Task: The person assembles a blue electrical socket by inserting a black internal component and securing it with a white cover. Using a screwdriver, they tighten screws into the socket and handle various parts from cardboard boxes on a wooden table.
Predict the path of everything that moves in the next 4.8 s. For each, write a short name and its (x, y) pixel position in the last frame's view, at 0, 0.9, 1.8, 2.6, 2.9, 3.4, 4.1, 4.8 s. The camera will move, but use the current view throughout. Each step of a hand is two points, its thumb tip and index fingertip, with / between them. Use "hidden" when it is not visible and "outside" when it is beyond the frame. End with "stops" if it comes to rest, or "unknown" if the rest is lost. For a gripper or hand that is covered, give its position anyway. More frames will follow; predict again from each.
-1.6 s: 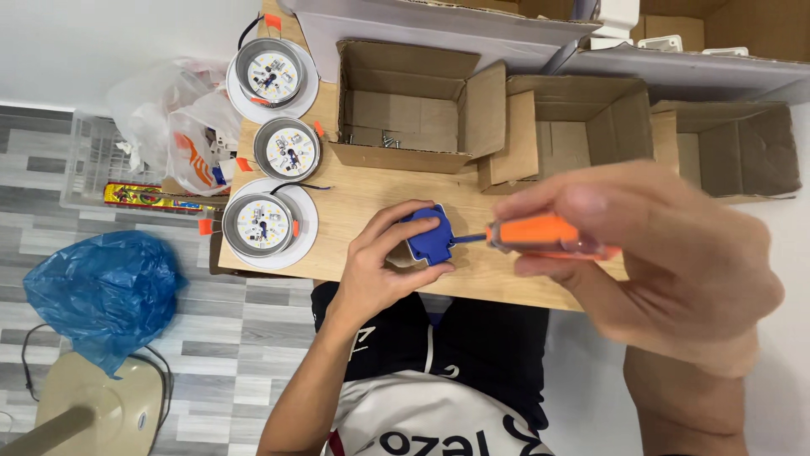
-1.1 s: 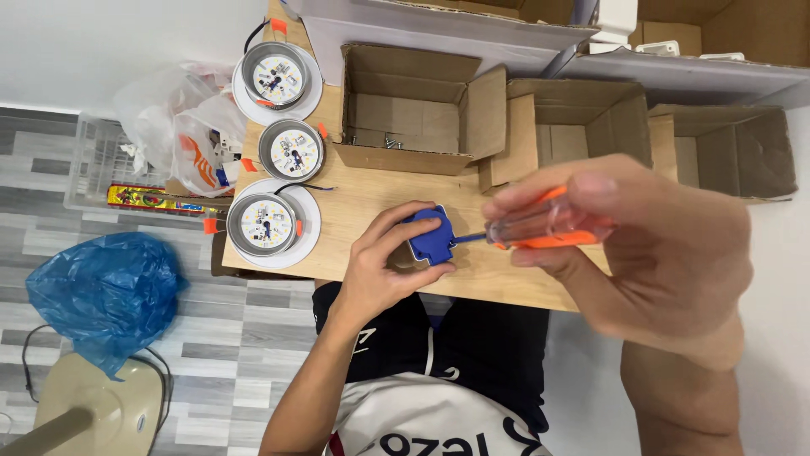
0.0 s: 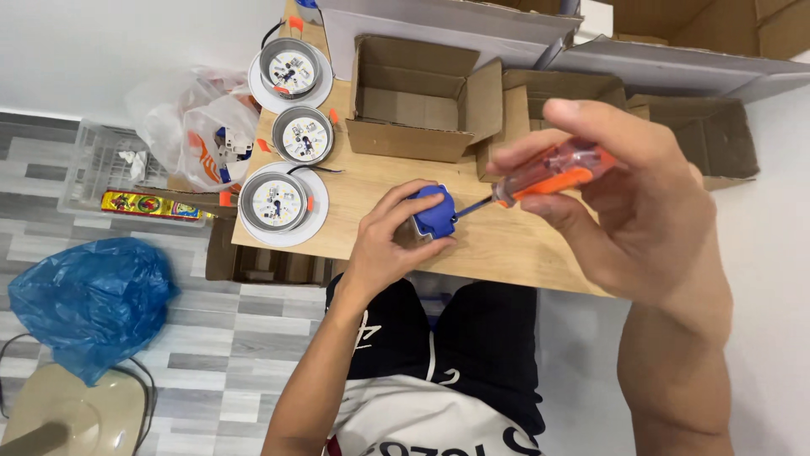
orange-handled screwdriver: (534, 180) (529, 189) (543, 176) (538, 143) (541, 159) (534, 138) (659, 121) (735, 181)
left hand: (454, 241)/(443, 196) (453, 244)/(442, 200) (460, 238)/(447, 193) (459, 234)/(447, 190) (461, 234)/(447, 191) (461, 234)/(447, 190) (460, 233)/(449, 192) (431, 94)/(437, 83)
right hand: (532, 193)/(560, 108) (485, 190)/(549, 131) (565, 161)/(548, 147) (525, 154)/(542, 111) (526, 186)/(522, 125) (511, 162)/(530, 79) (645, 127)/(711, 38) (757, 164)/(729, 116)

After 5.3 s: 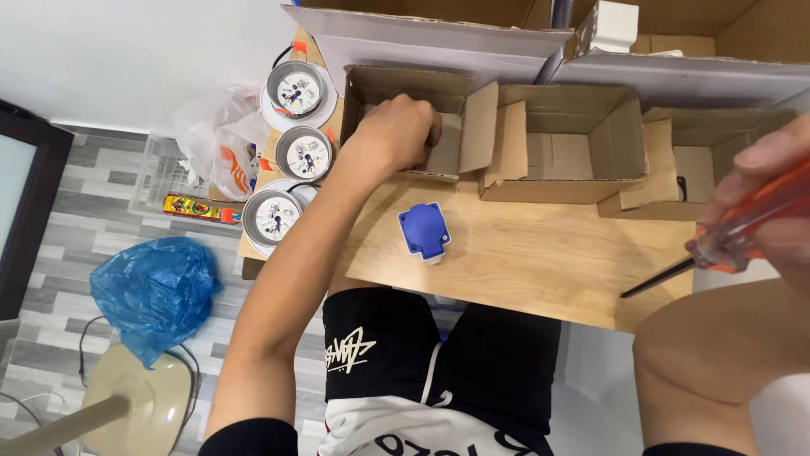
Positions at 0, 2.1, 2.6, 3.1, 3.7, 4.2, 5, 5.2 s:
orange-handled screwdriver: (740, 238) hidden hidden hidden (573, 214) (532, 220) (482, 225) (484, 233)
small silver screw: hidden (407, 224) (410, 227) (400, 221) (409, 248) (401, 245) (388, 240) (388, 240)
left hand: (401, 152)/(432, 145) (410, 228)/(408, 216) (415, 235)/(414, 220) (407, 228)/(401, 217) (419, 261)/(401, 215) (435, 255)/(429, 214) (442, 254)/(429, 214) (442, 254)/(429, 214)

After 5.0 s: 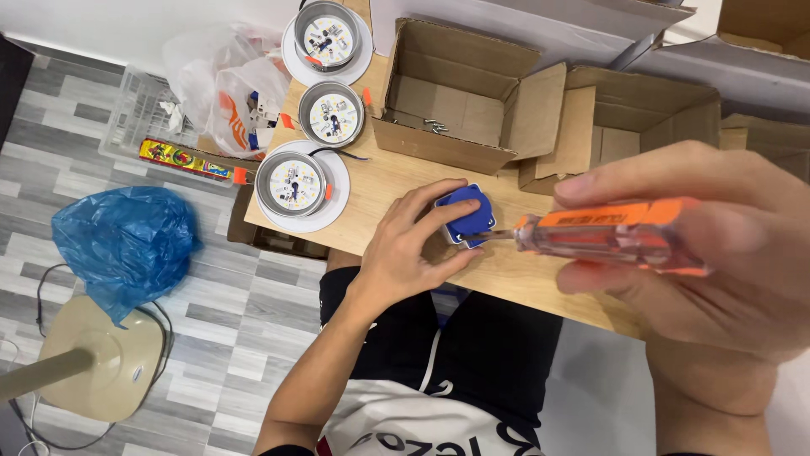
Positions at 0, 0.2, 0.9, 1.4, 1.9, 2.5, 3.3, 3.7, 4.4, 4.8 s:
orange-handled screwdriver: (582, 234) (583, 244) (571, 238) (575, 258) (558, 254) (565, 248) (560, 253) (564, 243) (560, 245) (561, 253)
right hand: (561, 273)/(647, 259) (545, 295)/(610, 225) (604, 257)/(595, 205) (594, 272)/(540, 211) (616, 266)/(530, 209) (536, 275)/(598, 210) (594, 251)/(565, 213) (560, 278)/(628, 184) (574, 260)/(532, 213) (580, 277)/(564, 217)

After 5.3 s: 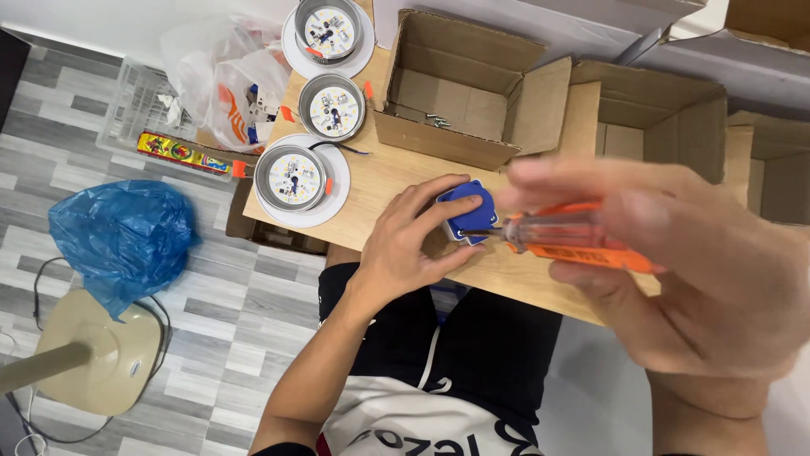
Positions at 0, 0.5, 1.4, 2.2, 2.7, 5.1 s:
orange-handled screwdriver: (559, 236) (553, 225) (565, 241) (568, 249) (572, 239) (658, 17)
right hand: (583, 264)/(570, 202) (557, 249)/(574, 227) (527, 270)/(597, 191) (532, 264)/(599, 205) (540, 258)/(608, 185) (640, 29)/(678, 35)

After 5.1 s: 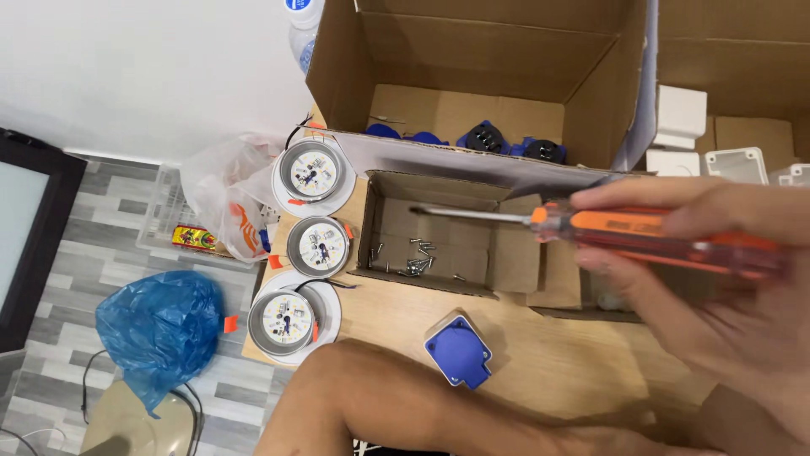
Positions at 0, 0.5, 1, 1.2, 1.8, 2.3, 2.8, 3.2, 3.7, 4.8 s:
orange-handled screwdriver: (601, 228) (537, 230) (523, 226) (526, 220) (671, 205) outside outside outside outside outside
small silver screw: (415, 241) (418, 240) (415, 234) (418, 228) (434, 224) (520, 89) (557, 49) (539, 84) (596, 152) (609, 192)
right hand: (584, 239)/(625, 247) (529, 250)/(572, 214) (515, 247)/(549, 209) (521, 241)/(553, 203) (677, 219)/(792, 168) outside outside outside outside outside

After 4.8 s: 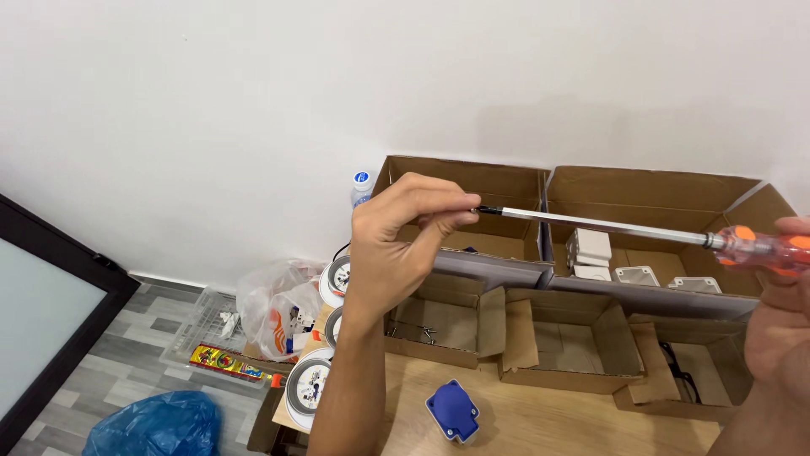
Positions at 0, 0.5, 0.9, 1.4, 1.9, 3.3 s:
orange-handled screwdriver: (694, 238) (690, 240) (685, 240) (679, 232) hidden (528, 326)
small silver screw: (472, 209) (472, 203) (472, 201) (471, 200) hidden (437, 354)
left hand: (468, 209)/(474, 205) (467, 204)/(475, 197) (466, 202)/(475, 195) (458, 199)/(477, 195) (514, 256)/(501, 219) (451, 250)/(445, 230)
right hand: outside/(794, 236) (798, 275)/(801, 246) (792, 276)/(783, 244) (799, 265)/(767, 228) unknown

